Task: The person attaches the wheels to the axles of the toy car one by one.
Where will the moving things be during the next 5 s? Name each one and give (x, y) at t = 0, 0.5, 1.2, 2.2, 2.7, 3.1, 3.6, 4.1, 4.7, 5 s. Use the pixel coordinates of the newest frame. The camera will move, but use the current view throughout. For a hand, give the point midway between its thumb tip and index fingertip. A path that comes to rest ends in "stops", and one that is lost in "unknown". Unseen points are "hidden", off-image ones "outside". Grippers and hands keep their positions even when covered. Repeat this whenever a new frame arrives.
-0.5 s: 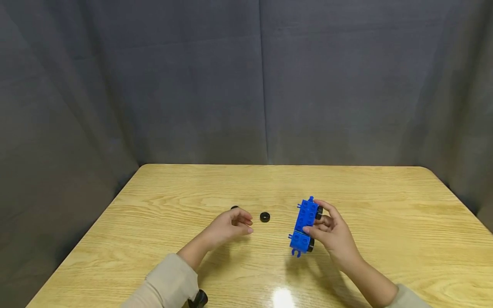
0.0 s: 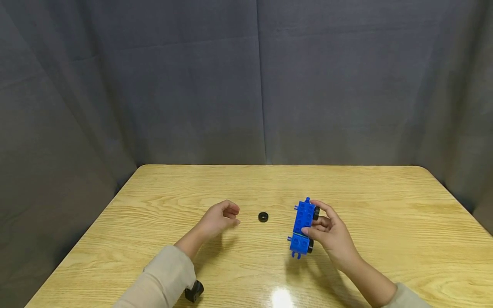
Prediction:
black toy wheel: (234, 210) (234, 210) (233, 211) (233, 210) (236, 210) (238, 211) (245, 211) (254, 213) (264, 215) (269, 215)
left hand: (241, 212) (234, 208) (237, 207) (238, 208) (240, 207) (242, 209) (249, 209) (257, 211) (266, 213) (271, 213)

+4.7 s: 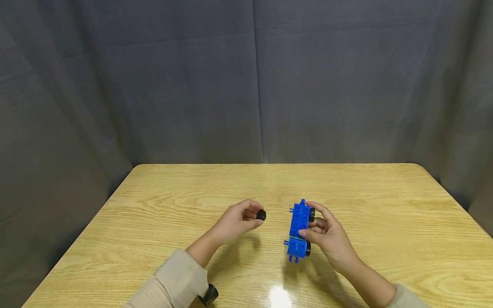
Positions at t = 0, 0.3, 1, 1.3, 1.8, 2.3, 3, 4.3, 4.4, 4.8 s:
blue toy car: (299, 230) (300, 231) (298, 232) (297, 233) (294, 235) (293, 236) (294, 238) (293, 242) stops
black toy wheel: (261, 215) (267, 215) (273, 214) (276, 214) (278, 214) (279, 215) (280, 217) stops
left hand: (263, 212) (269, 212) (274, 211) (277, 211) (279, 210) (280, 211) (281, 213) (281, 219) stops
right hand: (300, 213) (301, 213) (299, 214) (299, 215) (295, 217) (295, 218) (294, 220) stops

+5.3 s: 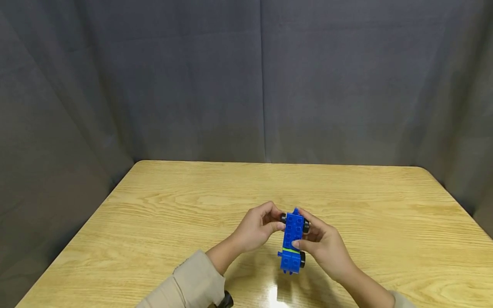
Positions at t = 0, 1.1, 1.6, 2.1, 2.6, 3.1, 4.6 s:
blue toy car: (293, 242) (289, 237) (290, 236) (293, 235) (295, 233) stops
left hand: (283, 218) (278, 213) (282, 212) (277, 211) (264, 207) (267, 209) (267, 213)
right hand: (292, 221) (292, 218) (294, 217) (296, 215) (297, 214) (300, 214) (295, 226)

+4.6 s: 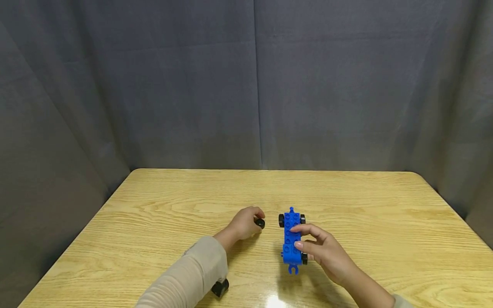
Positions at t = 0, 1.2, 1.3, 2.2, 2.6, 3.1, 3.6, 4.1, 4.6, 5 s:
blue toy car: (292, 239) (295, 234) (295, 233) (292, 231) stops
black toy wheel: (281, 221) (287, 214) (287, 214) (284, 212) stops
black toy wheel: (260, 222) (259, 226) (259, 226) (266, 233) (268, 236) (273, 241) stops
left hand: (263, 219) (262, 222) (262, 222) (267, 228) (270, 231) (274, 234) (276, 235) (275, 233) (274, 231) (274, 235)

